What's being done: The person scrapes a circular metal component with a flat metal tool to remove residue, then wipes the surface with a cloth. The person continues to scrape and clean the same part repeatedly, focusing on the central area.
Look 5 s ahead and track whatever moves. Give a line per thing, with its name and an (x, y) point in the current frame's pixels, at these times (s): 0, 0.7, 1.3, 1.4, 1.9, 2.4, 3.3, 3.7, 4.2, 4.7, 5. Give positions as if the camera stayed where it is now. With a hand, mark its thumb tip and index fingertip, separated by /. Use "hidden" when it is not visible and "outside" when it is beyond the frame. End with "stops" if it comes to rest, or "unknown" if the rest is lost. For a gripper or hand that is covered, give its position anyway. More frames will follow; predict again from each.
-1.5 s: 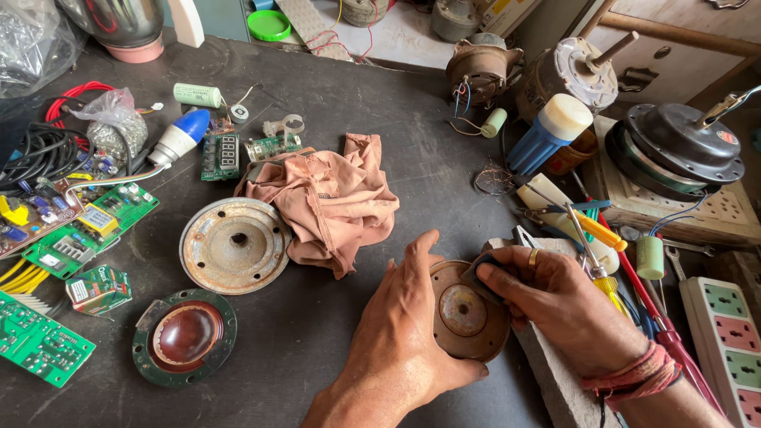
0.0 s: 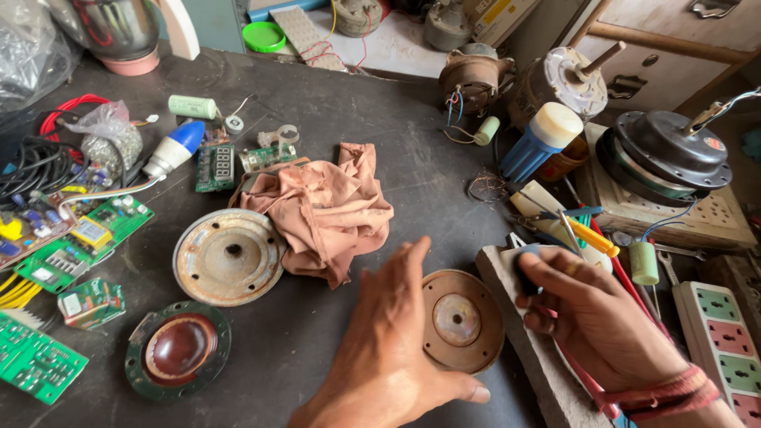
rusty brown round metal speaker magnet: (459, 320) (459, 320) (447, 294) (448, 290) (443, 259) (443, 259) (441, 264) (441, 253) (440, 268) (440, 279) (440, 279)
small flat dark scraper piece: (523, 269) (554, 328) (502, 326) (499, 310) (484, 290) (471, 282) (479, 281) (477, 263) (479, 262) (487, 277) (481, 274)
left hand: (475, 388)/(418, 235) (425, 298)/(415, 252) (420, 295)/(415, 258) (419, 294)/(414, 259) (417, 272)/(417, 243) (419, 268)/(418, 246) (420, 273)/(418, 241) (452, 325)/(429, 234) (448, 339)/(433, 239) (442, 357)/(429, 240) (444, 356)/(431, 243)
right hand: (541, 263)/(531, 265) (542, 316)/(545, 303) (500, 327)/(507, 312) (493, 319)/(501, 303) (476, 299)/(483, 283) (468, 287)/(467, 273) (469, 289)/(465, 267) (476, 276)/(474, 261) (478, 279)/(476, 261) (475, 292)/(480, 275) (468, 287)/(477, 270)

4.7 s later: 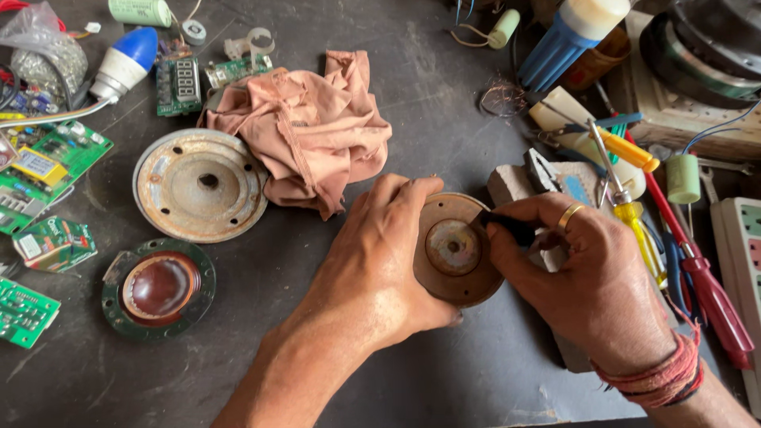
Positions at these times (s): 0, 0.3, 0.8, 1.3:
small flat dark scraper piece: (508, 226) (501, 223) (487, 217) (499, 211)
left hand: (452, 321)/(434, 182) (454, 320)/(436, 185) (453, 320)/(442, 184) (462, 329)/(427, 166)
right hand: (492, 245)/(498, 223) (485, 240)/(495, 217) (475, 232)/(469, 210) (504, 228)/(489, 207)

